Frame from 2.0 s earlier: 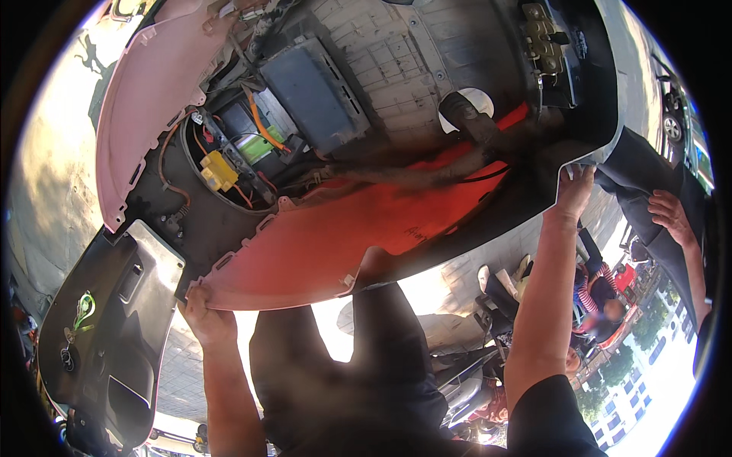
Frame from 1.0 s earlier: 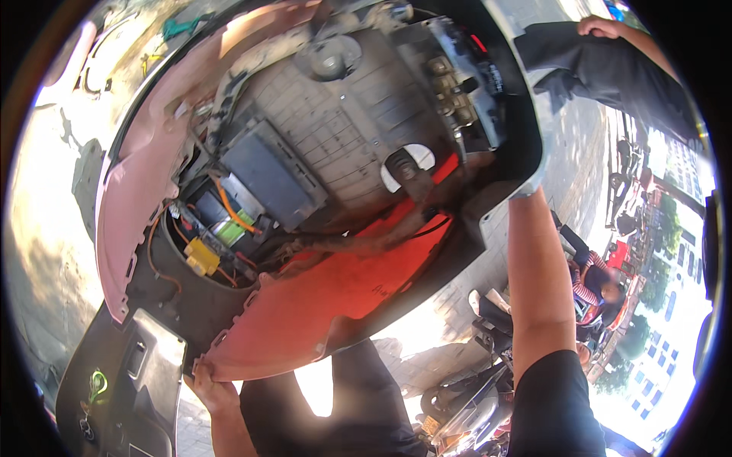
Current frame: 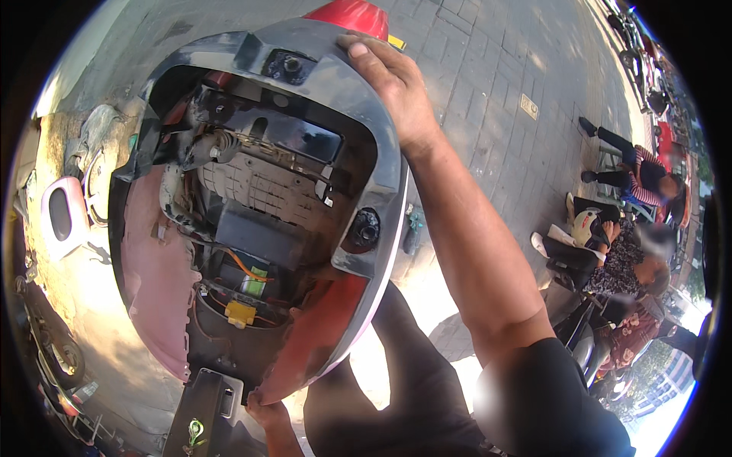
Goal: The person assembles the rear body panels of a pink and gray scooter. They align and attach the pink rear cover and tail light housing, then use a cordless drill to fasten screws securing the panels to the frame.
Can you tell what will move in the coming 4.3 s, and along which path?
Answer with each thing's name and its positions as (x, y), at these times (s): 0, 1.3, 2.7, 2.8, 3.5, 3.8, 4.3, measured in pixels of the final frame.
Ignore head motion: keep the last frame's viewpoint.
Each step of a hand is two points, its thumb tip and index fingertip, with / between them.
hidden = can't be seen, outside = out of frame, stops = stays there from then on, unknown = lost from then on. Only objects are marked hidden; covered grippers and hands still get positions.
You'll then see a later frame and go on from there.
pink and gray scooter rear body cover: (349, 286) (283, 224) (360, 265) (344, 261) (324, 263) (325, 258) (271, 222)
left hand: (257, 391)/(262, 390) (241, 393)/(196, 370) (366, 235)/(365, 207) (350, 236)/(347, 212) (333, 232)/(328, 224) (348, 226)/(339, 217) (372, 25)/outside
right hand: (360, 40)/(348, 35) (349, 208)/(325, 219) (318, 258)/(312, 251) (318, 258)/(312, 251) (334, 243)/(324, 233) (359, 194)/(328, 196) (349, 201)/(329, 209)

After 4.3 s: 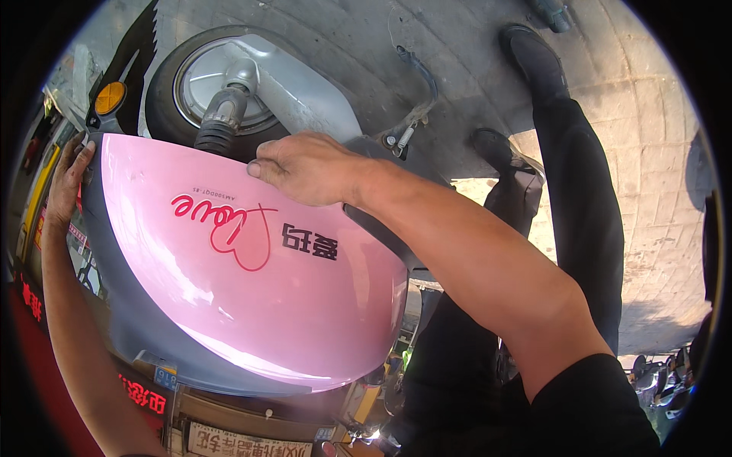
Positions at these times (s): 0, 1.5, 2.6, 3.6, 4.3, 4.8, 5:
pink and gray scooter rear body cover: (240, 263) (238, 261) (189, 284) (355, 316) (311, 357) (328, 348) (337, 345)
curved black plastic panel: hidden hidden hidden (383, 323) (394, 301) (398, 311) (377, 331)
left hand: (88, 148)/(77, 139) (80, 143)/(77, 138) (76, 149)/(78, 136) (388, 344)/(413, 320) (406, 317)/(406, 298) (413, 323)/(408, 304) (386, 338)/(380, 321)
right hand: (251, 169)/(273, 176) (291, 172)/(306, 124) (207, 304)/(149, 268) (173, 332)/(130, 292) (387, 359)/(388, 349) (393, 366)/(391, 363) (398, 367)/(397, 363)

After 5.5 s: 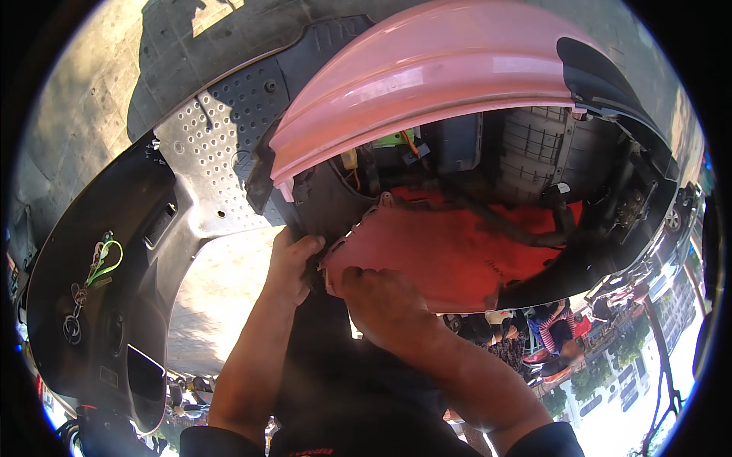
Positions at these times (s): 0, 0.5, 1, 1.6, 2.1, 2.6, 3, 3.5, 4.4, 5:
curved black plastic panel: (292, 211) (271, 207) (293, 220) (291, 213) (292, 210) (294, 215) (300, 215) (298, 216) (298, 199) (302, 196)
left hand: (319, 239)/(325, 217) (213, 224)/(240, 205) (283, 209)/(305, 197) (293, 221)/(330, 203) (291, 221)/(322, 206) (271, 199)/(295, 181) (275, 203)/(297, 197) (274, 208)/(290, 200) (298, 206)/(309, 207) (296, 210)/(312, 201)
right hand: (357, 293)/(360, 290) (362, 298)/(362, 291) (356, 290)/(360, 283) (346, 291)/(350, 283) (347, 289)/(348, 286) (350, 289)/(350, 291) (355, 292)/(359, 290) (350, 292)/(355, 288) (349, 291)/(341, 275) (347, 293)/(345, 281)

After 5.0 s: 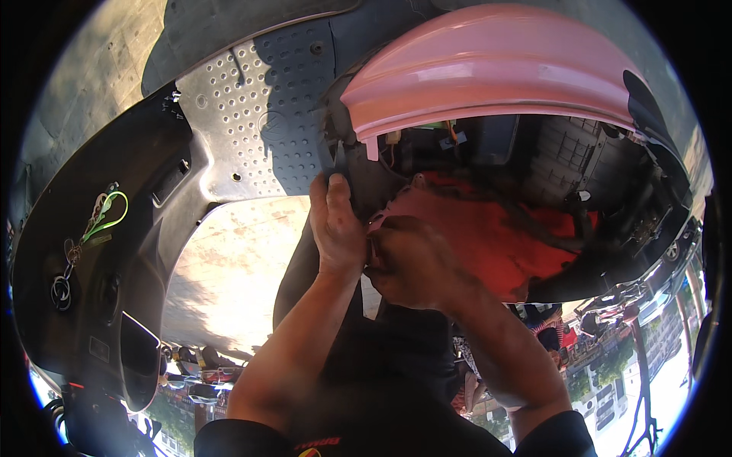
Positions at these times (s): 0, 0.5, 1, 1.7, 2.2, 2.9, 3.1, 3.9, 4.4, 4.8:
pink and gray scooter rear body cover: (486, 240) (481, 244) (481, 247) (487, 249) (478, 248) (487, 241) (497, 231) (520, 239) (500, 245) (510, 246)
curved black plastic panel: (343, 162) (325, 179) (318, 182) (322, 177) (322, 168) (324, 176) (348, 168) (361, 154) (364, 145) (367, 154)
left hand: (334, 176)/(349, 170) (366, 253)/(345, 255) (344, 252)/(330, 259) (327, 242)/(320, 264) (344, 232)/(328, 253) (375, 243)/(354, 259) (388, 247)/(363, 255) (335, 200)/(334, 175) (371, 202)/(371, 169) (388, 214)/(397, 199)
right hand: (377, 271)/(377, 257) (443, 292)/(446, 283) (427, 310)/(434, 303) (429, 312)/(437, 307) (420, 306)/(425, 304) (362, 260)/(388, 249) (364, 268)/(393, 250) (368, 240)/(390, 233) (389, 267)/(401, 262) (417, 255)/(417, 252)

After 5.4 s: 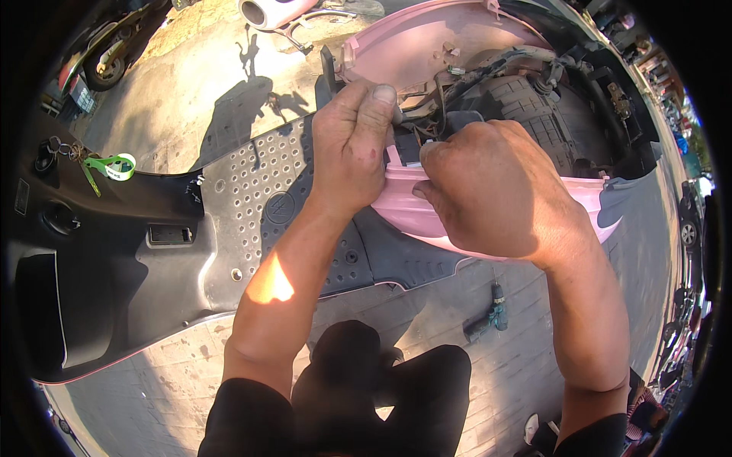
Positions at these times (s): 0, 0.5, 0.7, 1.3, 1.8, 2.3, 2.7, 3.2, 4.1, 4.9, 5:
teal cordless drill: (494, 311) (494, 311) (494, 311) (494, 311) (493, 312) (486, 316) (491, 342) (485, 328) (490, 325) (468, 327) (468, 327)
curved black plastic panel: (341, 103) (342, 120) (356, 129) (346, 91) (346, 121) (346, 149) stops
left hand: (385, 88)/(392, 120) (398, 99)/(394, 129) (382, 87)/(376, 132) (341, 64)/(350, 94) (298, 41)/(329, 45) (179, 168)/(184, 173) (232, 229)/(227, 227) (246, 227)/(241, 221) (198, 182)/(198, 183) (195, 178)/(193, 176) (198, 176)/(197, 174)
right hand: (436, 187)/(455, 180) (445, 269)/(461, 271) (315, 290)/(327, 285) (383, 282)/(395, 284) (478, 327)/(484, 331) (483, 328)/(475, 327) (472, 357)/(479, 360) (470, 342)/(478, 338) (472, 333)/(474, 325) (458, 337)/(458, 328) (458, 339)/(459, 330)

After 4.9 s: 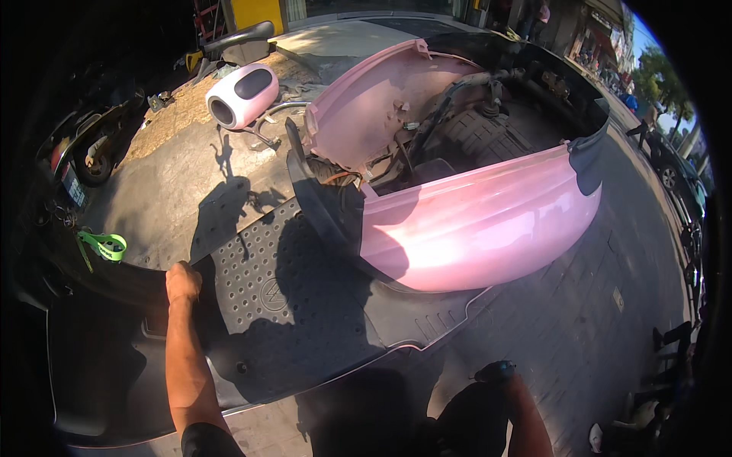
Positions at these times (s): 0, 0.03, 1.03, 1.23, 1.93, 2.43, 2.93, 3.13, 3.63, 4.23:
teal cordless drill: (496, 372) (496, 373) (652, 396) hidden hidden (658, 252) (601, 179) (574, 146) (521, 173) (509, 202)
curved black plastic panel: (323, 206) (323, 206) (323, 206) (323, 206) (323, 206) (323, 206) (323, 206) (323, 206) (331, 225) (327, 223)
small metal screw: hidden hidden hidden hidden hidden (530, 190) (515, 20) (436, 126) (377, 225) hidden
left hand: (188, 276)/(186, 274) (191, 273)/(189, 271) (430, 324)/(431, 330) (535, 294)/(533, 303) (595, 119)/(605, 140) (510, 184)/(519, 185) (478, 3)/(515, 12) (434, 123)/(434, 136) (381, 274)/(361, 296) (366, 274)/(351, 300)
right hand: (489, 386)/(487, 377) (491, 387)/(489, 379) outside/(559, 419) unknown

